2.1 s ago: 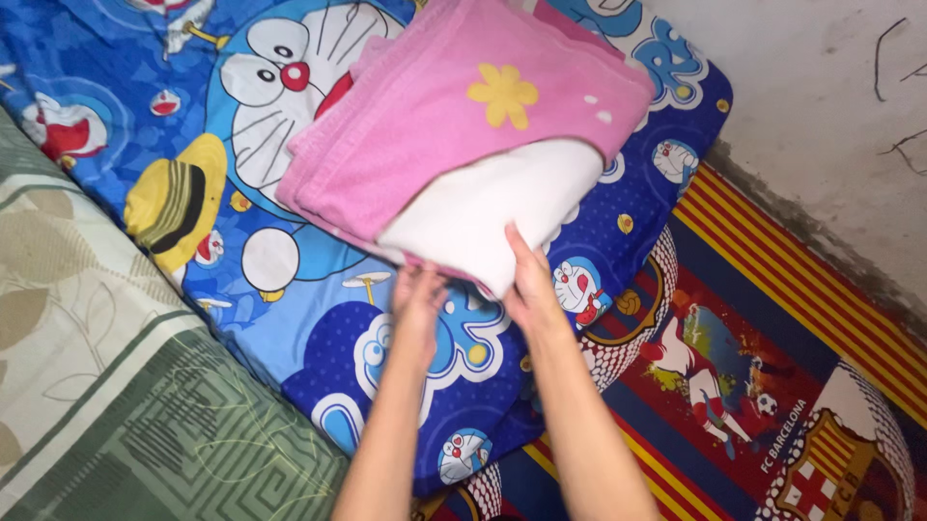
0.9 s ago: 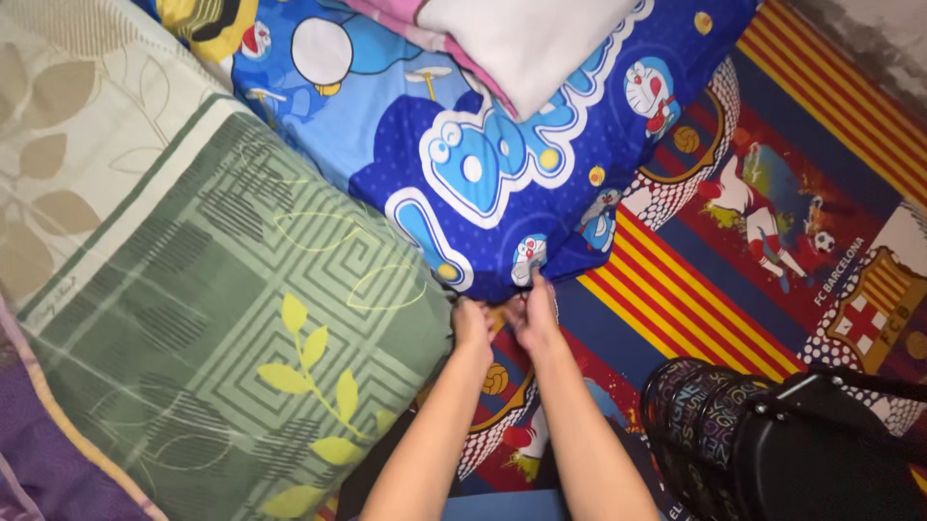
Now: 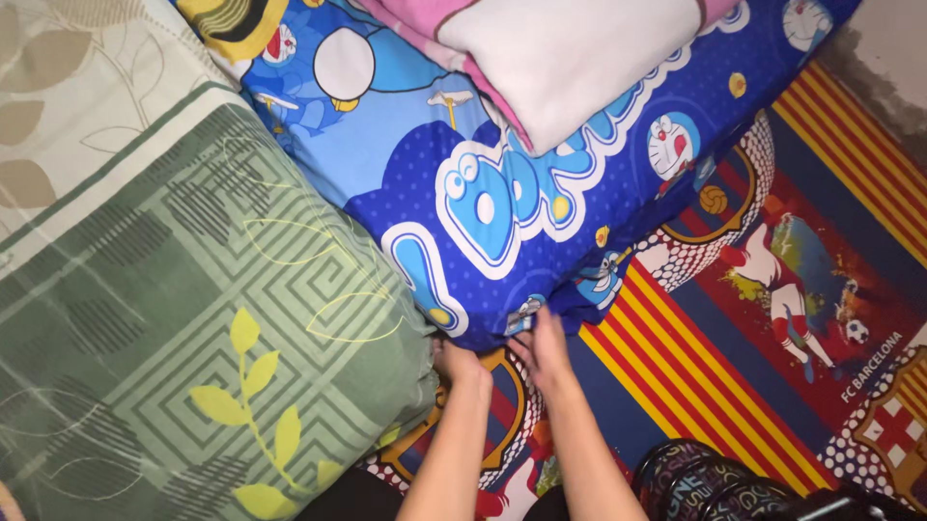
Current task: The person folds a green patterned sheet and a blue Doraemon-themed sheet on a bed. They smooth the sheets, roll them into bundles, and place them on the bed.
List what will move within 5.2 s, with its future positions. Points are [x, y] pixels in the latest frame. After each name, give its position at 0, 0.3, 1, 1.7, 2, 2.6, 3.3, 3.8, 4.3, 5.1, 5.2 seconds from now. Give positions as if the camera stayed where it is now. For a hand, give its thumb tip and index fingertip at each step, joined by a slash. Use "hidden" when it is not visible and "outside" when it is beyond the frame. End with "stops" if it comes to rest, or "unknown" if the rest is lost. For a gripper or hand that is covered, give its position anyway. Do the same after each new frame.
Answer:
blue Doraemon sheet: [449, 152] [456, 146] [462, 155] [440, 152] [427, 155] [433, 171] [496, 199] [555, 174] [584, 177] [674, 118] [690, 102]
left hand: [452, 323]/[446, 316] [445, 332]/[441, 334] [455, 300]/[474, 286] [443, 319]/[467, 289] [443, 305]/[474, 277] [490, 347]/[506, 346] [651, 218]/[657, 210] [668, 203]/[686, 187] [727, 116]/[733, 107] [699, 140]/[714, 94] [704, 138]/[717, 94]
right hand: [543, 303]/[527, 304] [538, 303]/[556, 303] [430, 314]/[426, 307] [550, 291]/[527, 283] [546, 288]/[515, 271] [621, 259]/[602, 252] [586, 237]/[600, 226] [662, 211]/[639, 206] [659, 178]/[632, 172] [716, 144]/[682, 145] [722, 141]/[691, 145]

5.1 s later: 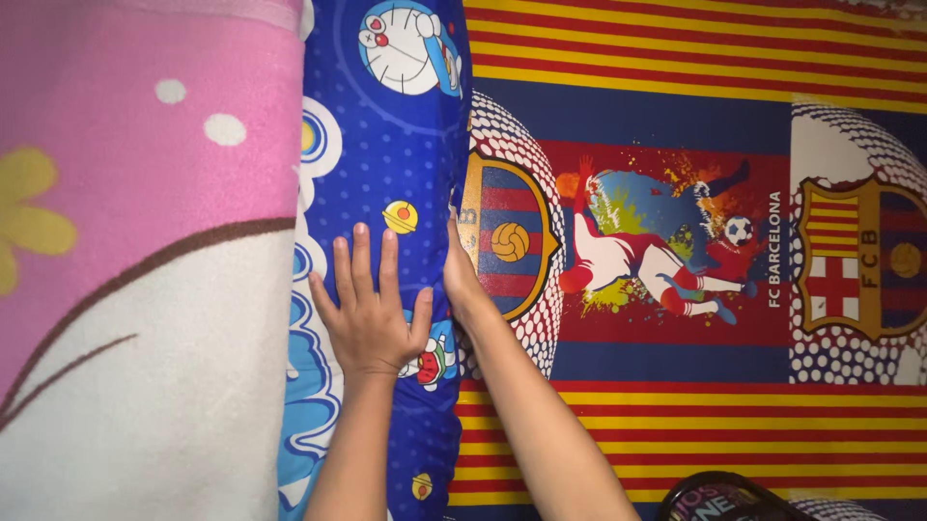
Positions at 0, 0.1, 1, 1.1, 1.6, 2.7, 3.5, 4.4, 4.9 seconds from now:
blue Doraemon sheet: [384, 246] [382, 218] [381, 182] [375, 171] [378, 99] outside outside outside outside
left hand: [422, 290]/[384, 236] [424, 286]/[387, 233] [396, 266]/[390, 216] [384, 220]/[387, 178] [405, 60]/outside [414, 74]/[378, 6] outside outside outside
right hand: [453, 220]/[429, 220] [456, 211]/[438, 210] [457, 167]/[417, 172] [456, 162]/[411, 168] [467, 95]/[438, 109] [454, 68]/[440, 72] [451, 0]/[446, 11] outside outside

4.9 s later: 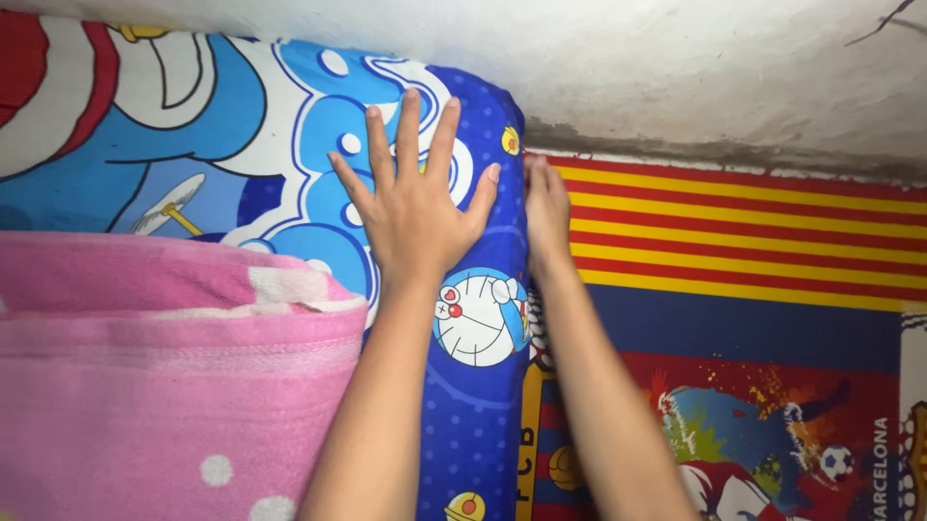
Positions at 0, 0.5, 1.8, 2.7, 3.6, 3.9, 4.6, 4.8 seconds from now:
blue Doraemon sheet: [275, 174] [114, 505] [114, 505] [114, 505] [114, 505] [114, 505] [35, 492] [15, 503]
left hand: [490, 171]/[451, 101] [468, 213]/[456, 185] outside outside outside outside outside outside
right hand: [537, 160]/[516, 161] [565, 281]/[541, 261] outside outside outside outside outside outside

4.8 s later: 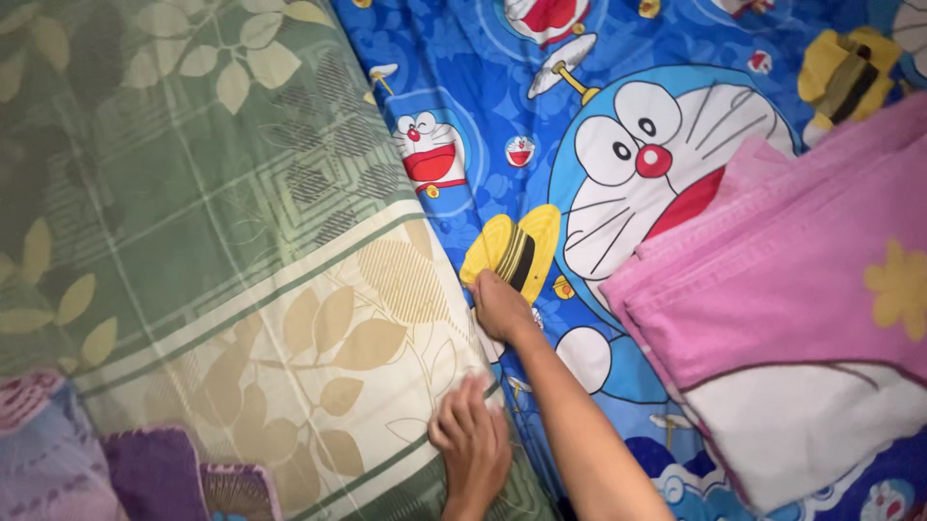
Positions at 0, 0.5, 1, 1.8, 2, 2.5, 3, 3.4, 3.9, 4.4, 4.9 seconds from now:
blue Doraemon sheet: [623, 181] [632, 181] [631, 148] [618, 152] [616, 153] [617, 163] [575, 70] stops
left hand: [501, 407]/[480, 369] [424, 184]/[414, 170] [379, 94]/[377, 78] [379, 29]/outside [364, 12]/[354, 9] [365, 29]/[361, 32] outside [514, 27]/outside [518, 17]/outside outside outside
right hand: [474, 284]/[485, 287] [461, 288]/[462, 292] [410, 164]/[419, 160] [395, 96]/[403, 105] [374, 66]/[405, 62] [382, 67]/[406, 68] [393, 39]/[394, 41] [517, 14]/outside [543, 5]/outside [551, 6]/outside outside

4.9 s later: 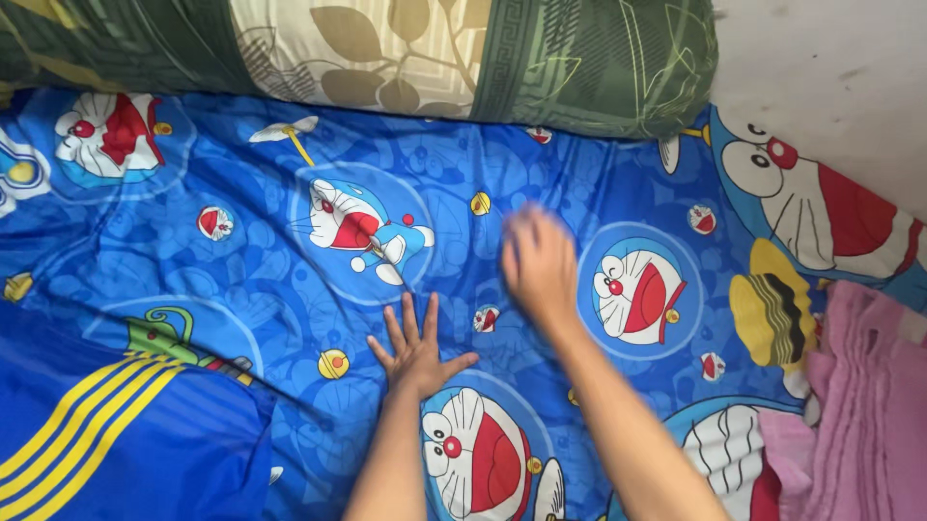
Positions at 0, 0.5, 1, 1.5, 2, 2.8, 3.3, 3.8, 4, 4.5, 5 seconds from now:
green leaf-patterned bolster: [362, 55] [361, 47] [353, 101] [339, 196] [338, 289] [395, 419] outside outside outside outside outside
left hand: [476, 360]/[429, 293] [475, 358]/[429, 294] [474, 360]/[429, 292] [474, 360]/[426, 294] [366, 401]/[381, 368] outside/[369, 496] outside outside outside outside unknown
right hand: [510, 241]/[512, 219] [571, 78]/[573, 71] [513, 246]/[516, 238] [460, 250]/[508, 205] [464, 328]/[506, 275] [511, 408]/[502, 381] outside unknown

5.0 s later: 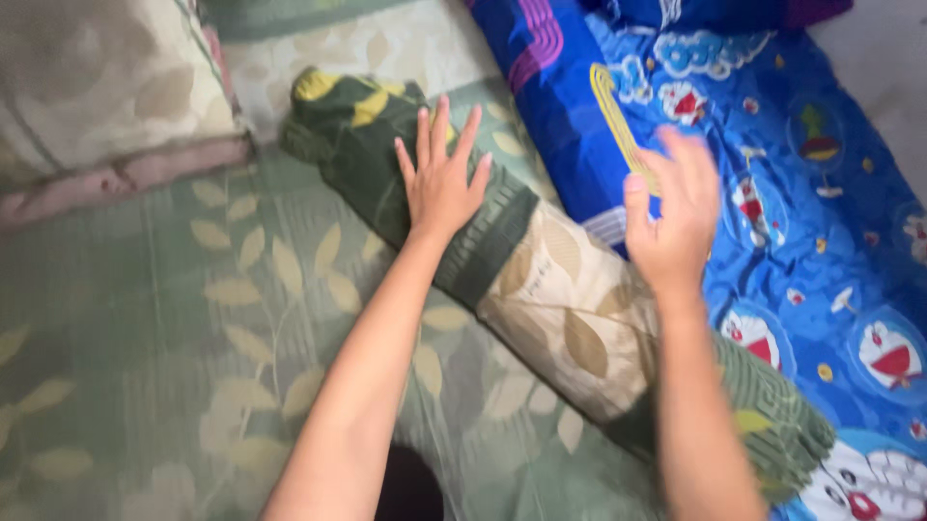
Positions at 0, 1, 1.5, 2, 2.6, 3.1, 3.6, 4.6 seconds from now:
green leaf-patterned bolster: [565, 304] [576, 282] [566, 299] [570, 312] [561, 321] [573, 314] [586, 312] [559, 316]
left hand: [487, 164]/[475, 113] [452, 185]/[446, 180] [440, 169]/[439, 151] [445, 199]/[428, 160] [496, 224]/[485, 193] [598, 306]/[593, 274] [682, 336]/[682, 311] [526, 305]/[483, 327]
right hand: [625, 193]/[635, 170] [470, 225]/[493, 201] [540, 151]/[549, 130] [446, 204]/[467, 177] [546, 266]/[561, 251] [702, 302]/[729, 285] [708, 341]/[712, 320] [639, 339]/[655, 344]

